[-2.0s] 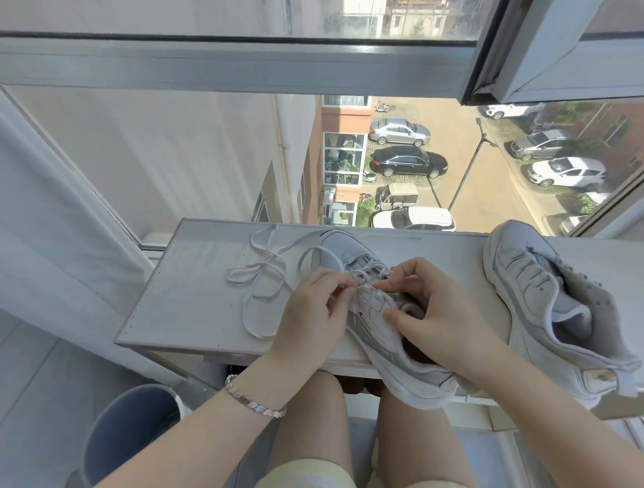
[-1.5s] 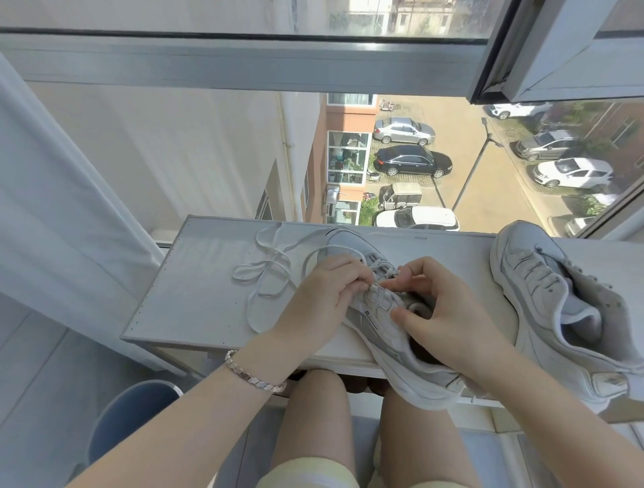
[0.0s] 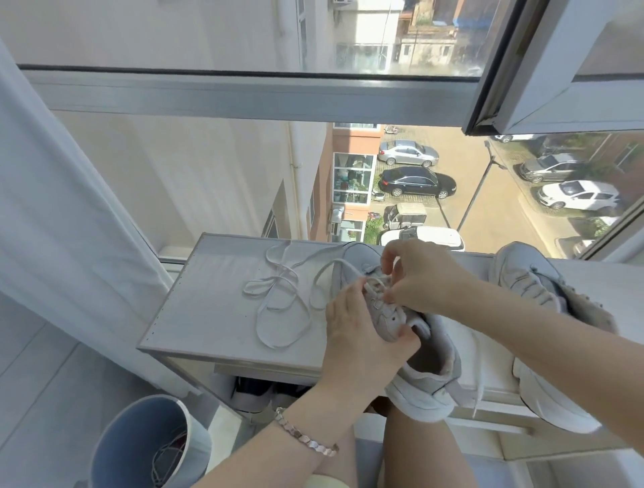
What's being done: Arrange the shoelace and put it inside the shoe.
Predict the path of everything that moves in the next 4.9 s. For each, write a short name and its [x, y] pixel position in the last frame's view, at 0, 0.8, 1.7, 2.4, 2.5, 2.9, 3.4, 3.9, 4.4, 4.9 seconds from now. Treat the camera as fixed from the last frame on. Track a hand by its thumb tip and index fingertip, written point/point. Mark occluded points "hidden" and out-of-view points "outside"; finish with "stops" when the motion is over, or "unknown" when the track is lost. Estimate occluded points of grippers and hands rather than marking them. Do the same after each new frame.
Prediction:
white sneaker with lace threaded: [397, 330] [399, 329] [399, 315] [387, 313] [398, 315] [391, 313] [377, 309] stops
white shoelace threaded in sneaker: [374, 282] [412, 283] [451, 282] [481, 258] [473, 250] [428, 272] [407, 274] [403, 274] stops
left hand: [416, 326]/[372, 272] [390, 315]/[385, 290] [418, 286]/[422, 243] [386, 243]/[382, 237] [405, 260]/[397, 265] [418, 317]/[394, 287] [403, 320]/[390, 289] stops
right hand: [384, 288]/[381, 276] [416, 276]/[408, 262] [473, 256]/[486, 282] [562, 255]/[498, 266] [504, 245]/[475, 268] [435, 270]/[426, 282] [403, 279]/[397, 279] [394, 275]/[401, 275] [393, 277]/[400, 282] [392, 279]/[398, 275]

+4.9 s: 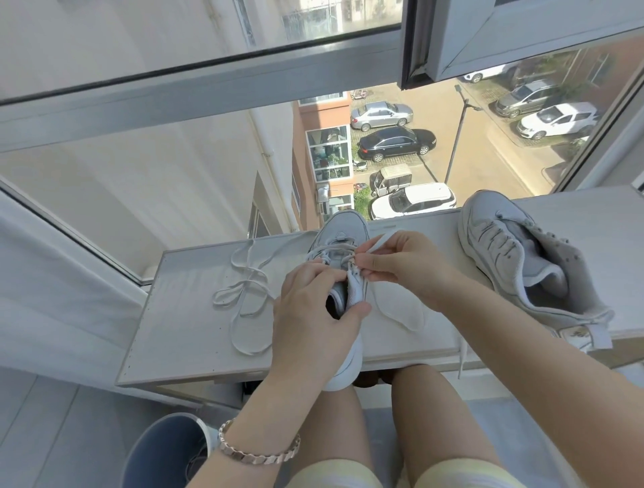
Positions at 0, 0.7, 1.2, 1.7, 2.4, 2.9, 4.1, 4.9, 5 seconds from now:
white shoelace threaded in sneaker: [359, 253] [357, 254] [356, 256] [354, 257] [350, 255] [389, 278] [360, 272] [338, 256] [330, 258]
left hand: [367, 298]/[352, 274] [367, 298]/[353, 271] [370, 298]/[356, 270] [370, 297]/[356, 268] [360, 288]/[354, 263] [359, 282]/[352, 256] [364, 286]/[323, 250] [296, 281]/[304, 310] [262, 291]/[268, 316]
right hand: [352, 261]/[355, 256] [347, 266]/[349, 260] [349, 260]/[360, 271] [354, 269]/[354, 280] [356, 264]/[350, 268] [449, 288]/[453, 306] [356, 269]/[360, 279] [366, 172]/[357, 180] [367, 177]/[358, 188]

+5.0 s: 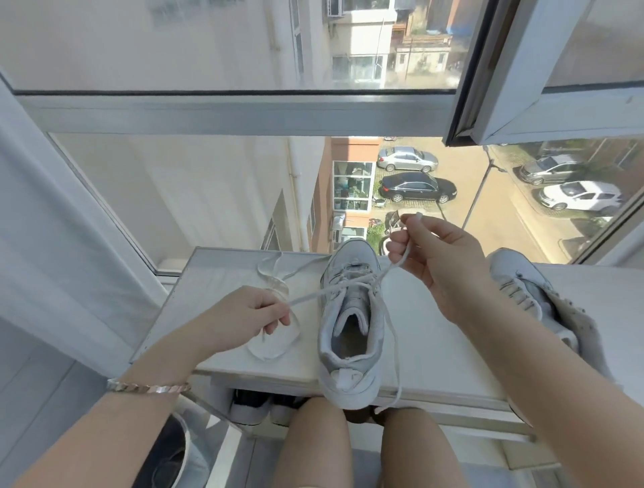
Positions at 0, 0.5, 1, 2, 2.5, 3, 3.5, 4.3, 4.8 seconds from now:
white sneaker with lace threaded: [351, 321] [351, 321] [380, 323] [378, 326] [379, 324] [378, 325] [382, 323] [381, 317] [375, 319]
white shoelace threaded in sneaker: [357, 282] [339, 276] [359, 291] [361, 302] [363, 301] [364, 301] [371, 301] [428, 286] [380, 287]
left hand: [287, 301]/[289, 325] [273, 256]/[275, 247] [344, 292]/[347, 289] [366, 314]/[371, 310] [368, 309]/[374, 312] [368, 313]/[378, 315] [375, 323]/[381, 308] [372, 301]/[366, 270] [363, 294]/[365, 272]
right hand: [405, 216]/[396, 224] [356, 299]/[364, 269] [400, 304]/[390, 295] [382, 321]/[373, 314] [381, 317]/[375, 314] [379, 317]/[374, 317] [384, 308]/[382, 311] [534, 211]/[524, 226] [385, 292]/[390, 312]

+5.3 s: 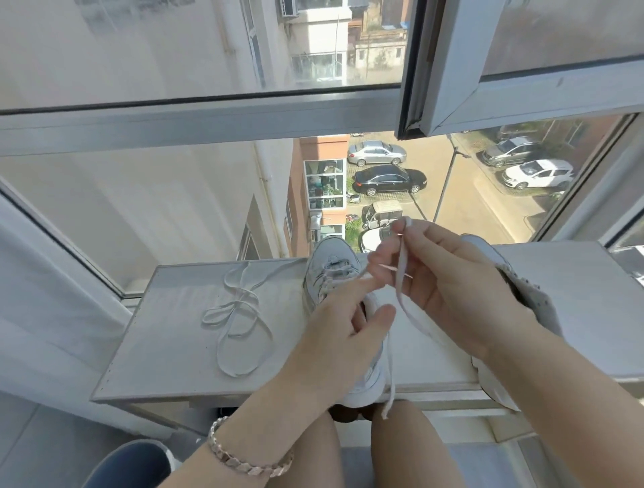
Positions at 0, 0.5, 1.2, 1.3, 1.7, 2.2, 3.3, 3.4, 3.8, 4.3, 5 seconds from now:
white sneaker with lace threaded: [350, 317] [350, 317] [350, 317] [361, 326] [353, 318] [349, 320] [346, 320] [345, 320] [348, 323] [332, 326] [336, 330]
white shoelace threaded in sneaker: [392, 277] [365, 289] [385, 267] [390, 265] [375, 293] [368, 293] [361, 290] [360, 290] [358, 290] [322, 307] [356, 283]
left hand: [390, 302]/[397, 281] [357, 252]/[377, 258] [375, 260]/[374, 268] [373, 273]/[368, 275] [382, 302]/[366, 297] [367, 310]/[361, 313] [352, 302]/[364, 307] [351, 302]/[359, 307] [344, 299]/[353, 312] [257, 261]/[265, 271] [338, 270]/[359, 303]
right hand: [401, 224]/[383, 230] [365, 270]/[348, 291] [413, 273]/[410, 277] [439, 259]/[432, 265] [381, 298]/[381, 296] [373, 292]/[371, 295] [363, 295]/[361, 300] [363, 298]/[356, 300] [350, 314]/[354, 304] [347, 311]/[351, 296] [390, 259]/[374, 285]

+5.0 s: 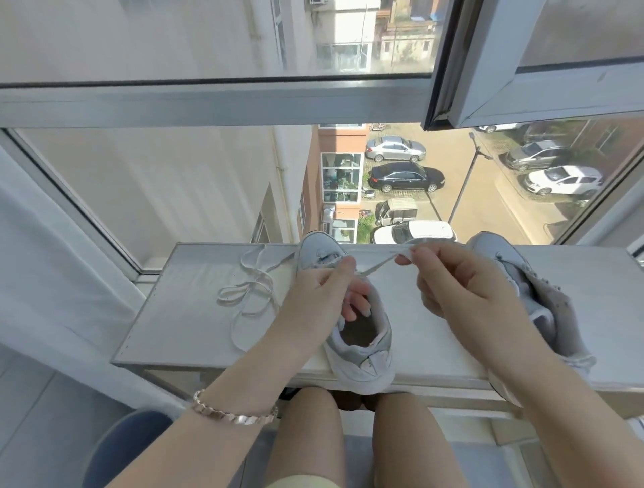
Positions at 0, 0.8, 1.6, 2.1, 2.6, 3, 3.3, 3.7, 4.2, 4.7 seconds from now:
white sneaker with lace threaded: [349, 314] [336, 314] [337, 314] [337, 314] [337, 314] [335, 311] [331, 309] [330, 309] [334, 309] [338, 307]
white shoelace threaded in sneaker: [372, 269] [317, 284] [315, 285] [305, 287] [321, 293] [321, 291] [320, 288] [317, 288] [319, 283] [326, 274]
left hand: [355, 255]/[373, 289] [294, 255]/[311, 251] [317, 300]/[333, 293] [260, 271]/[266, 277] [298, 294]/[296, 289] [304, 297]/[301, 289] [313, 296]/[310, 288] [317, 295]/[315, 289] [324, 291]/[325, 291] [335, 290]/[332, 284]
right hand: [409, 246]/[392, 271] [302, 308]/[320, 320] [303, 305]/[330, 281] [308, 292]/[304, 284] [347, 301]/[373, 322] [314, 294]/[339, 312] [318, 296]/[330, 306] [317, 303]/[321, 314] [335, 300]/[321, 313] [349, 286]/[337, 298]

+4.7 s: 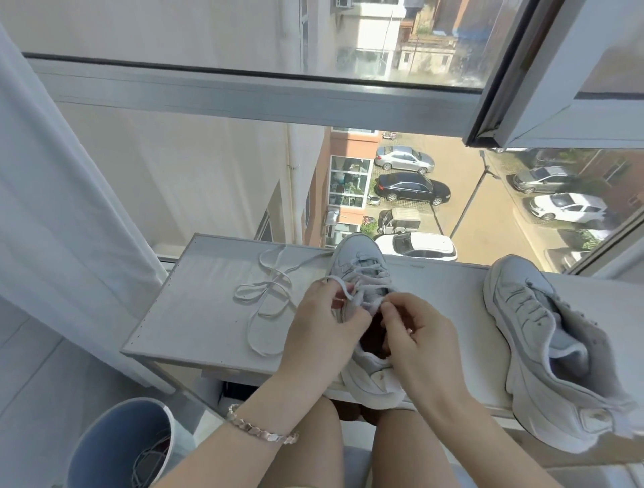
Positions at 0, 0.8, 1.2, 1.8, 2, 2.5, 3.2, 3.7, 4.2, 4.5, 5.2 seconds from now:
white sneaker with lace threaded: [367, 320] [393, 320] [477, 317] [591, 357] stops
white sneaker without lace: [553, 349] [548, 354] [548, 349] [596, 313] [451, 328] [401, 336] [404, 341] stops
white shoelace threaded in sneaker: [357, 285] [381, 288] [466, 287] [559, 311] [598, 321] [598, 321] [598, 321] [598, 321] [598, 321] [598, 321] hidden
loose white shoelace: [269, 292] [269, 292] [269, 292] [269, 292] [269, 292] [309, 287] [423, 269] [447, 299] [499, 333] [488, 320] [540, 307]
left hand: [365, 303]/[362, 295] [371, 302]/[372, 310] [442, 293]/[440, 306] [442, 292]/[440, 270] [316, 272]/[315, 253] [318, 274]/[315, 286] [286, 241]/[266, 268] [454, 270]/[471, 295] [440, 299]/[430, 323] [413, 261]/[404, 272] [539, 218]/[552, 220]
right hand: [383, 301]/[371, 312] [533, 310]/[567, 302] [579, 353]/[548, 305] outside/[615, 245] [492, 306]/[456, 264] [413, 306]/[403, 261] [620, 197]/[636, 228] [425, 292]/[392, 236] [458, 295]/[433, 257] [466, 266]/[446, 284] [553, 268]/[535, 278]

